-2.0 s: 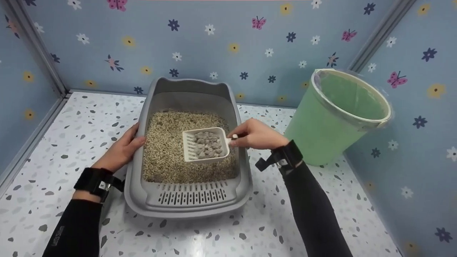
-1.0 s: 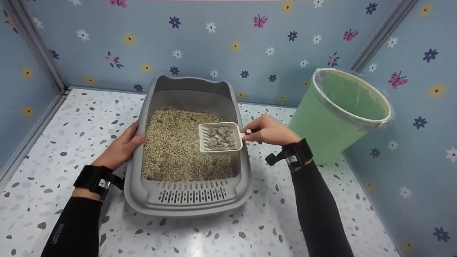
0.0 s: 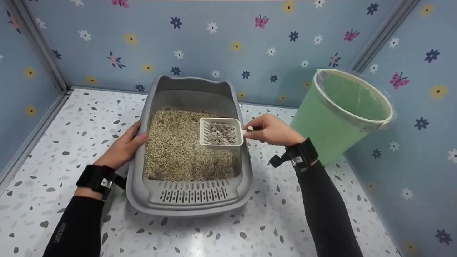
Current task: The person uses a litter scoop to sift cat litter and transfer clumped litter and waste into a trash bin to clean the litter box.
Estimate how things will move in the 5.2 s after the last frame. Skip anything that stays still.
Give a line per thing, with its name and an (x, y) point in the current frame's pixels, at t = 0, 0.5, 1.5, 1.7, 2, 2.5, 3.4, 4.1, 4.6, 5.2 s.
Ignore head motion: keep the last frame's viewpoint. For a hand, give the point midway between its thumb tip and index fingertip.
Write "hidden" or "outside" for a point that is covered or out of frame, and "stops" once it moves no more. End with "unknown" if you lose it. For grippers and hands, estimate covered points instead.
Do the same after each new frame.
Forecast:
white slotted litter scoop: (223, 133) (281, 90) (352, 88) (351, 89) (351, 88) (347, 88) (257, 96) (197, 132) (190, 141) (200, 140)
bunch of gray litter clumps: (222, 133) (280, 90) (351, 90) (348, 92) (349, 97) hidden hidden hidden hidden hidden
right hand: (238, 132) (295, 104) (359, 106) (365, 107) (365, 103) (365, 101) (276, 107) (215, 134) (205, 145) (229, 117)

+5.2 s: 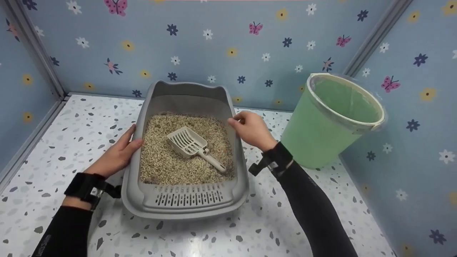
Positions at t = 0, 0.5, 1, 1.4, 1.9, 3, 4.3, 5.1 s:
gray litter box: (186, 151) (187, 151) (187, 151) (187, 150) (187, 151) (187, 149) (190, 145) (190, 140)
left hand: (132, 128) (126, 165) (128, 164) (125, 151) (122, 159) (116, 146) (126, 152) (118, 138)
right hand: (224, 121) (232, 127) (233, 132) (239, 141) (243, 136) (253, 141) (261, 140) (258, 152)

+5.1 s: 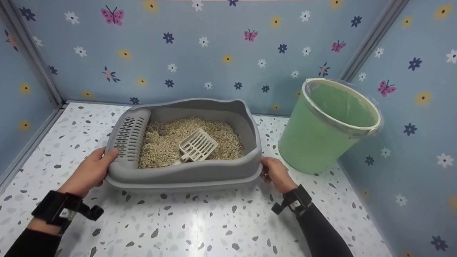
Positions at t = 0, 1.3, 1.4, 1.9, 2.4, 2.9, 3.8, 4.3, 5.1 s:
gray litter box: (186, 146) (188, 148) (188, 148) (190, 149) (193, 149) (192, 150) (193, 152) (195, 154) (194, 156)
left hand: (113, 145) (123, 146) (124, 148) (120, 131) (142, 149) (139, 137) (145, 140) (145, 132) (142, 144)

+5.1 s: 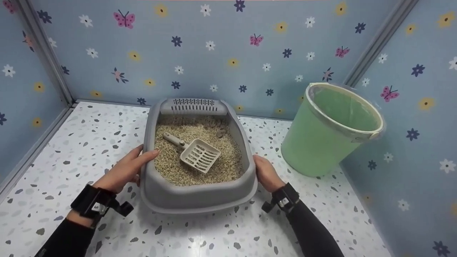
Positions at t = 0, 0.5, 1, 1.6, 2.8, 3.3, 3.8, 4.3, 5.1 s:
white slotted litter scoop: (198, 154) (198, 154) (198, 154) (198, 154) (196, 163) (191, 166) (184, 161) (192, 119) (187, 122)
right hand: (242, 157) (245, 165) (248, 162) (201, 131) (195, 148) (204, 148) (209, 148) (214, 121) (209, 127)

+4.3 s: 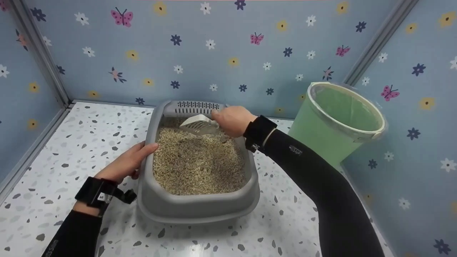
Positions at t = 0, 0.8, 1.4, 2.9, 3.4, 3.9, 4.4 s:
white slotted litter scoop: (200, 125) (195, 128) (206, 127) (218, 134) (218, 131) (226, 134) (219, 133)
right hand: (216, 122) (211, 128) (216, 130) (227, 123) (221, 117) (230, 113) (223, 122)

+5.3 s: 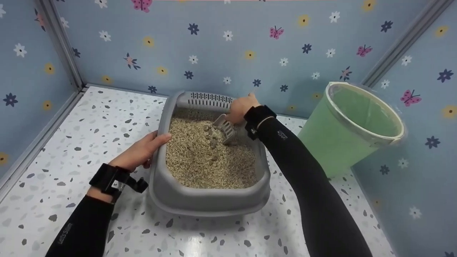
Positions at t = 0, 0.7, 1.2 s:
white slotted litter scoop: (225, 128) (195, 136) (188, 136)
right hand: (227, 115) (207, 128) (206, 129)

